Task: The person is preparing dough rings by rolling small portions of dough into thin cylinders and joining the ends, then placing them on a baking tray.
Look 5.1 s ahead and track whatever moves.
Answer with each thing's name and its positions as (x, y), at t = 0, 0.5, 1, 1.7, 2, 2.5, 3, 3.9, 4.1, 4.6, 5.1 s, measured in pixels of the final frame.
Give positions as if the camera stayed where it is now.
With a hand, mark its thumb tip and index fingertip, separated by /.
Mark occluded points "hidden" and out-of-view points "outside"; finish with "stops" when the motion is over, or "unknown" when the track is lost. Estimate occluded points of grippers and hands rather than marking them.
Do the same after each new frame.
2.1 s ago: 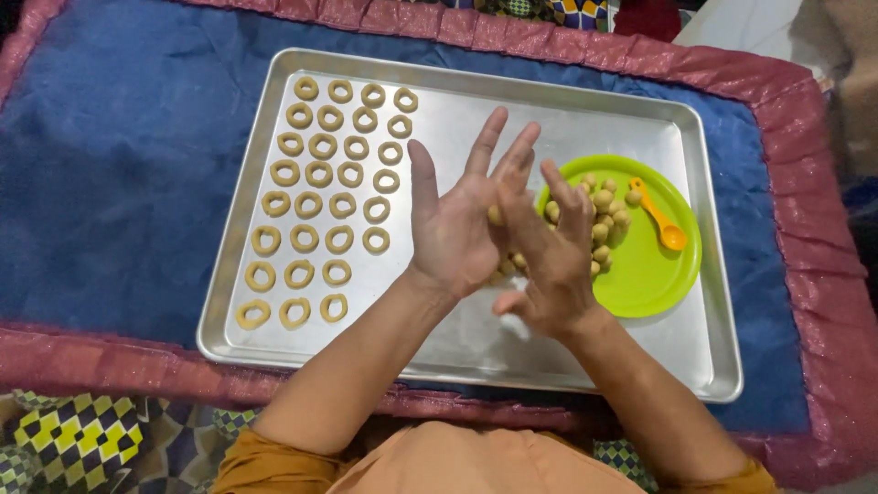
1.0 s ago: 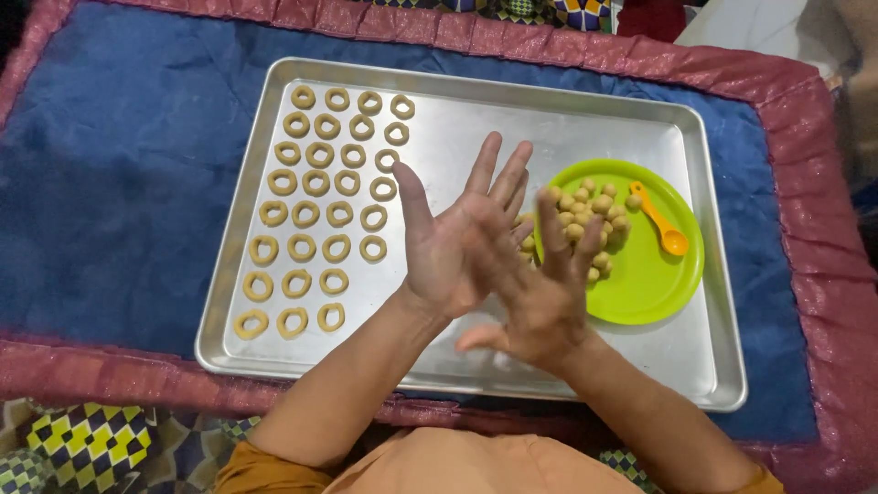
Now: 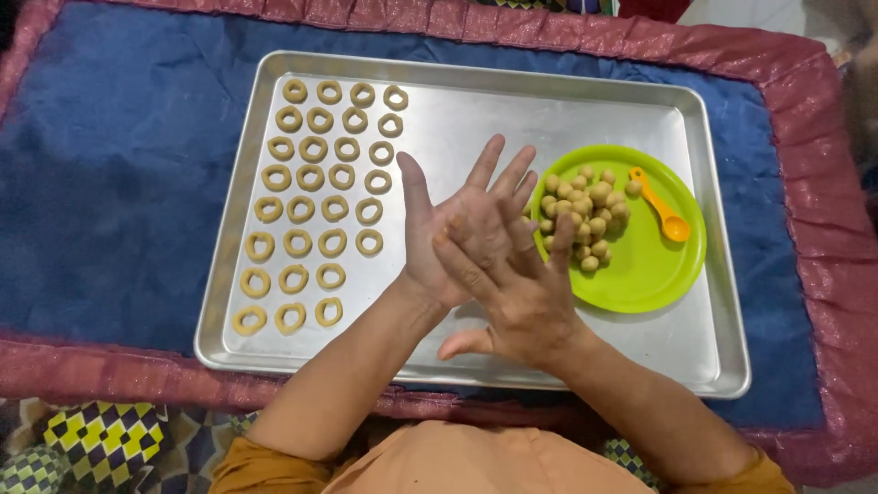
right hand: (429, 352)/(434, 239) (423, 347)/(430, 237) (433, 326)/(445, 217) (435, 340)/(440, 229) (436, 310)/(453, 201) (440, 321)/(451, 208) (434, 373)/(419, 259) (437, 324)/(445, 208) (423, 355)/(430, 234) (440, 328)/(449, 208) (422, 360)/(424, 247)

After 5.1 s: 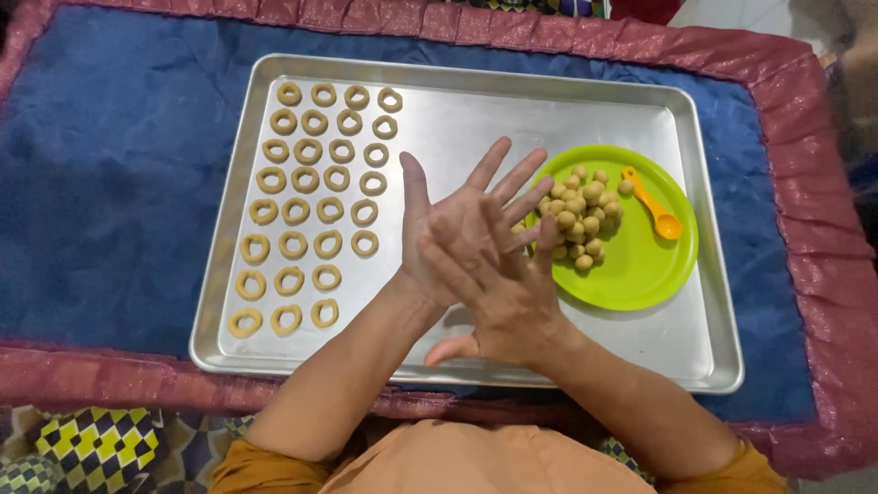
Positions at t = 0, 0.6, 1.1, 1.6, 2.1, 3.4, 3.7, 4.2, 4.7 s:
small piece of tan dough: hidden hidden (473, 249) (507, 207) (492, 187) (494, 198) (408, 234) (367, 268) (356, 279)
left hand: (401, 157)/(508, 138) (398, 158)/(504, 138) (405, 155)/(527, 137) (498, 181)/(520, 200) (490, 165)/(485, 152) (480, 197)/(496, 176) (399, 229)/(402, 202) (359, 262)/(360, 240) (378, 201)/(365, 172)
right hand: (416, 359)/(417, 246) (417, 346)/(425, 230) (493, 298)/(486, 173) (515, 194)/(516, 183) (501, 207)/(506, 197) (496, 188)/(504, 178) (416, 219)/(421, 208) (373, 253)/(382, 246) (470, 246)/(464, 236)

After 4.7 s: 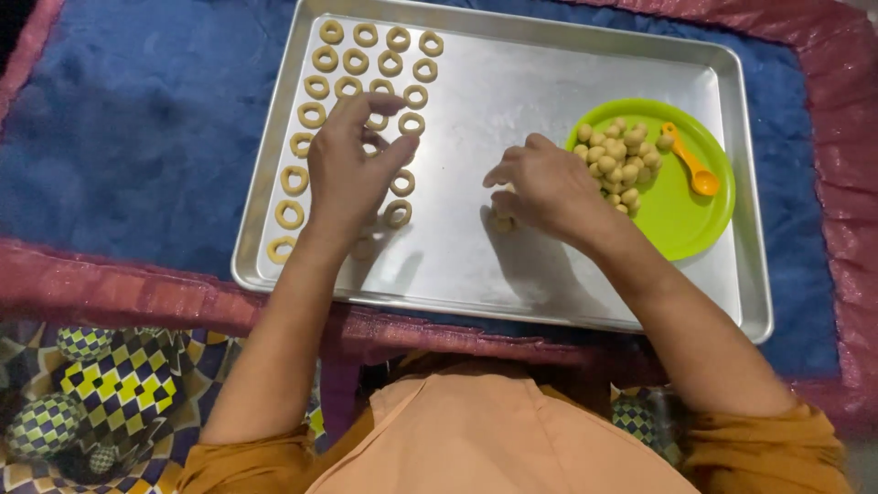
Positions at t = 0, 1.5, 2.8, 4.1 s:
left hand: (414, 138)/(403, 107) (449, 82)/(505, 15) (429, 102)/(544, 62) (435, 96)/(552, 76)
right hand: (502, 197)/(495, 187) (485, 313)/(497, 173) (478, 278)/(493, 161) (459, 299)/(472, 183)

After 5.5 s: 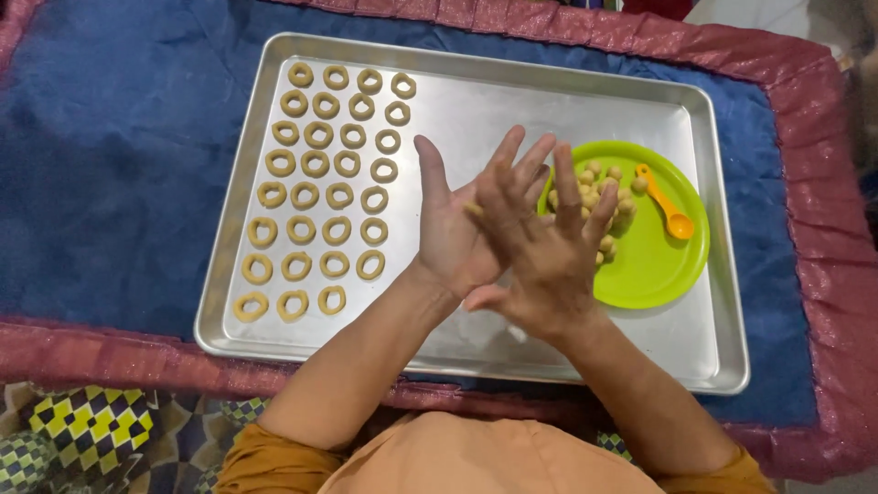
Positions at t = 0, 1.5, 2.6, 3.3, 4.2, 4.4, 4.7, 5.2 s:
small piece of tan dough: (473, 210) (444, 237) hidden (512, 188) (531, 193) (532, 194) (509, 196) (388, 254)
left hand: (414, 145)/(525, 129) (409, 146)/(523, 126) (466, 152)/(548, 140) (515, 174)/(508, 158) (514, 193)/(531, 172) (513, 190)/(533, 172) (503, 192)/(515, 174) (382, 255)/(378, 237)
right hand: (458, 305)/(468, 187) (433, 360)/(431, 246) (500, 227)/(503, 224) (519, 209)/(525, 195) (539, 193)/(542, 175) (541, 187)/(540, 172) (514, 186)/(519, 175) (396, 248)/(395, 240)

